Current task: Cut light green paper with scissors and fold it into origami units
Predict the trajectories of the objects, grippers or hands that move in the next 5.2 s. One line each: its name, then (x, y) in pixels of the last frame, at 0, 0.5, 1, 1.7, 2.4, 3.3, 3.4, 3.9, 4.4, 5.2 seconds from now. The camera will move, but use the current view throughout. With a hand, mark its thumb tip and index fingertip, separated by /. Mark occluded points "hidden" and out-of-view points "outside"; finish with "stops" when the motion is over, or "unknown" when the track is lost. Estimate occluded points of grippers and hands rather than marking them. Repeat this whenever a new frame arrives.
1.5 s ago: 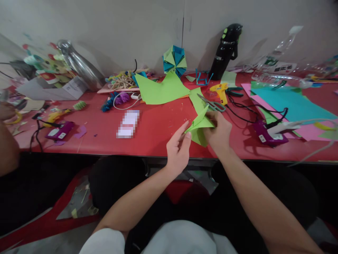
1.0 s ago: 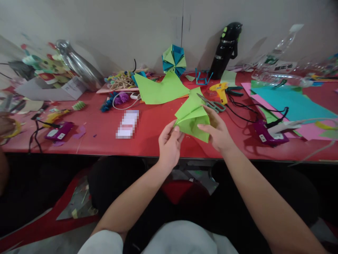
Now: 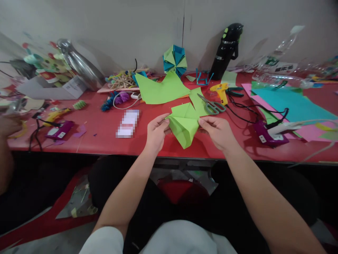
folded light green origami paper: (184, 125) (187, 129) (186, 131) (187, 136) (187, 136) (188, 137) (188, 137) (188, 137) (187, 137) (185, 138)
left hand: (171, 119)/(170, 114) (176, 121)/(177, 116) (176, 121)/(176, 121) (181, 123)/(181, 119) (180, 123)/(182, 121) (181, 122)/(183, 120) (183, 123)/(184, 120) (187, 125)/(183, 119) (183, 121)/(183, 118) (184, 124)/(184, 120)
right hand: (198, 120)/(196, 122) (197, 119)/(195, 126) (190, 129)/(191, 125) (188, 129)/(188, 123) (186, 131)/(187, 124) (187, 130)/(189, 124) (187, 130)/(189, 124) (186, 131)/(188, 123) (186, 131)/(188, 123) (187, 129)/(190, 126)

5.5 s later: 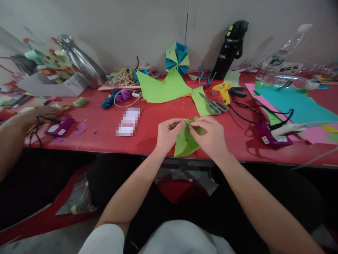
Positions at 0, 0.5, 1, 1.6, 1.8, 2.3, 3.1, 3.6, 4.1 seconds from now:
folded light green origami paper: (186, 139) (185, 138) (182, 140) (179, 139) (185, 134) (189, 135) (181, 128) (181, 127) (182, 124)
left hand: (186, 121)/(186, 121) (184, 120)/(185, 121) (184, 120)/(184, 121) (182, 118)/(183, 122) (178, 116)/(179, 117) (182, 118)/(182, 121) (172, 115)/(168, 114) (173, 115)/(170, 114) (170, 113)/(168, 112)
right hand: (191, 126)/(189, 128) (190, 126)/(186, 127) (186, 130)/(183, 131) (182, 134)/(178, 131) (194, 123)/(199, 111) (189, 128)/(189, 123) (190, 128)/(190, 128) (188, 130)/(189, 131) (195, 121)/(195, 123)

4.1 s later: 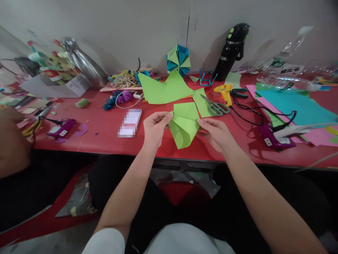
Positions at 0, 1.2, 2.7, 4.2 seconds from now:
folded light green origami paper: (184, 125) (190, 126) (192, 125) (185, 124)
left hand: (173, 114)/(170, 114) (177, 118)/(174, 116) (173, 123)/(178, 118) (185, 121)/(182, 117)
right hand: (197, 122)/(197, 124) (201, 118)/(202, 123) (197, 126)/(199, 114) (193, 132)/(189, 115)

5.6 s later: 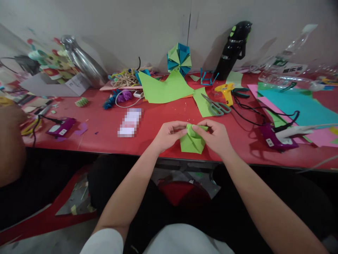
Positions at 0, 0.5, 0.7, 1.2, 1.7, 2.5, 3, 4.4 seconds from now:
right hand: (193, 127)/(195, 130) (192, 128)/(196, 132) (192, 128)/(196, 132) (194, 128)/(198, 131) (195, 134)/(196, 135) stops

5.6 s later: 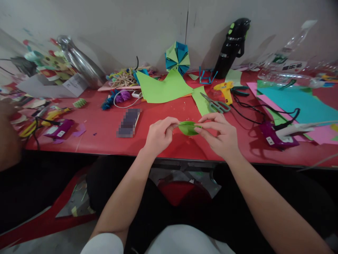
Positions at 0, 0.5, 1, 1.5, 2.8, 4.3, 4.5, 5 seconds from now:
folded light green origami paper: (188, 128) (188, 128) (192, 130) (188, 126) (196, 130) (195, 127) (195, 126) (192, 123)
left hand: (172, 125)/(178, 124) (172, 124)/(177, 124) (175, 126)/(179, 126) (175, 123)/(174, 123) (182, 131)/(180, 131) (180, 130)/(179, 130) (180, 130)/(179, 130) (177, 128)/(176, 128)
right hand: (197, 129)/(195, 128) (198, 129)/(195, 128) (200, 126)/(198, 126) (195, 128)/(193, 119) (204, 118)/(199, 121) (202, 119)/(202, 117) (204, 117)/(205, 116) (208, 114)/(204, 115)

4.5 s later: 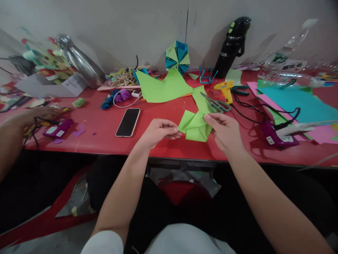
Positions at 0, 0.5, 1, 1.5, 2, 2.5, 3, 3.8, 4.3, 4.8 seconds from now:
folded light green origami paper: (195, 126) (193, 123) (194, 123) (192, 121) (193, 124) (189, 127) (188, 122) (182, 126) stops
left hand: (180, 129)/(179, 130) (177, 127)/(176, 128) (179, 128)/(177, 129) (176, 126)/(175, 127) (179, 128)/(177, 129) (175, 125)/(173, 126) (178, 121)/(174, 112) (177, 118)/(172, 115) (175, 116)/(171, 114) (172, 116)/(172, 113)
right hand: (205, 117)/(206, 115) (208, 114)/(204, 115) (208, 114)/(206, 116) (223, 106)/(213, 113) (199, 121)/(198, 121) (195, 128)/(195, 129) (192, 127)/(193, 132) (186, 132)/(185, 136) (186, 132)/(186, 135) (188, 130)/(189, 134)

